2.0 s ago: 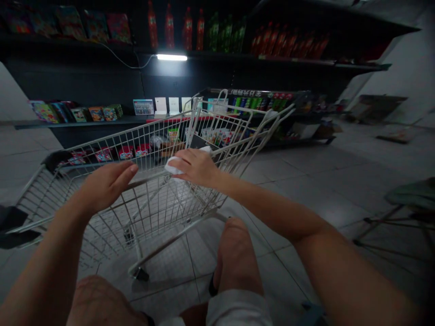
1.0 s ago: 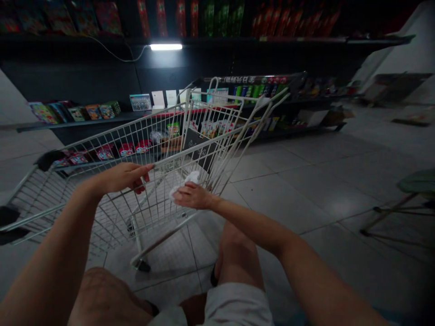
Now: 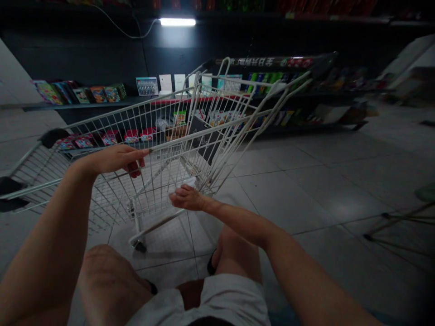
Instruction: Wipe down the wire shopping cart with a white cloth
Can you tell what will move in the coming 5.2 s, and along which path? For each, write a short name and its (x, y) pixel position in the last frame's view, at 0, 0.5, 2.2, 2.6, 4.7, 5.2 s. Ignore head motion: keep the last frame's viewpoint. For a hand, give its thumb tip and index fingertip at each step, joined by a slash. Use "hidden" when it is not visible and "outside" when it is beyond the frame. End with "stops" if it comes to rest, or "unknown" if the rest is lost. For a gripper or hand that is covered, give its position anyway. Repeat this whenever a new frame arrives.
white cloth: (184, 187) (154, 199) (301, 64) (231, 111) (208, 118) (190, 111)
wire shopping cart: (155, 156) (150, 154) (139, 155) (126, 153) (94, 165) (76, 172)
left hand: (149, 153)/(142, 168) (146, 154)/(139, 169) (108, 153)/(104, 167) (193, 125)/(183, 137) (157, 142)/(142, 150) (141, 164)/(119, 164)
right hand: (175, 201)/(171, 200) (156, 206)/(156, 206) (293, 81)/(285, 70) (219, 125)/(210, 120) (225, 108)/(223, 104) unknown

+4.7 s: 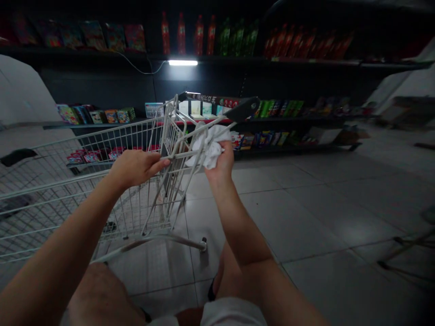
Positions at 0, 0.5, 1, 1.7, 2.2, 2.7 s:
white cloth: (209, 145) (195, 140) (178, 134) (141, 125) (126, 145) (109, 166)
wire shopping cart: (116, 181) (103, 187) (98, 187) (94, 178) (95, 181) (87, 186)
left hand: (168, 163)/(154, 170) (154, 182)/(135, 181) (157, 159)/(149, 166) (129, 150)/(127, 171) (83, 143)/(96, 161) (38, 130)/(78, 148)

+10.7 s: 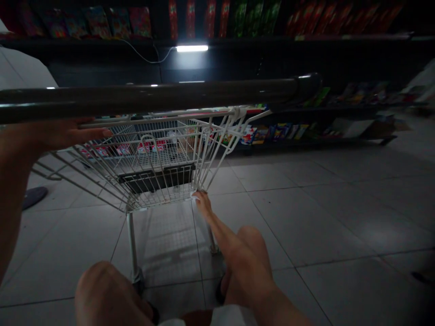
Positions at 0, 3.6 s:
white cloth: (195, 196) (143, 111)
wire shopping cart: (155, 158) (139, 160)
left hand: (105, 133)/(110, 114) (136, 120)/(133, 117)
right hand: (198, 199)/(191, 196) (106, 65)/(112, 86)

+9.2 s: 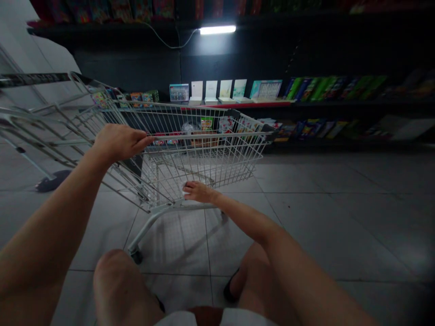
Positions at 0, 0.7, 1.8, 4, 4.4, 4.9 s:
white cloth: (186, 189) (188, 157) (239, 125) (156, 193) (166, 203) (174, 176)
wire shopping cart: (173, 154) (170, 157) (172, 152) (171, 164) (170, 167) (168, 167)
left hand: (154, 141)/(141, 145) (151, 140)/(144, 140) (156, 135)/(145, 139) (186, 153)/(161, 162) stops
right hand: (182, 192)/(180, 185) (184, 175)/(180, 176) (234, 124)/(235, 121) (163, 189)/(169, 180) (166, 215)/(163, 206) unknown

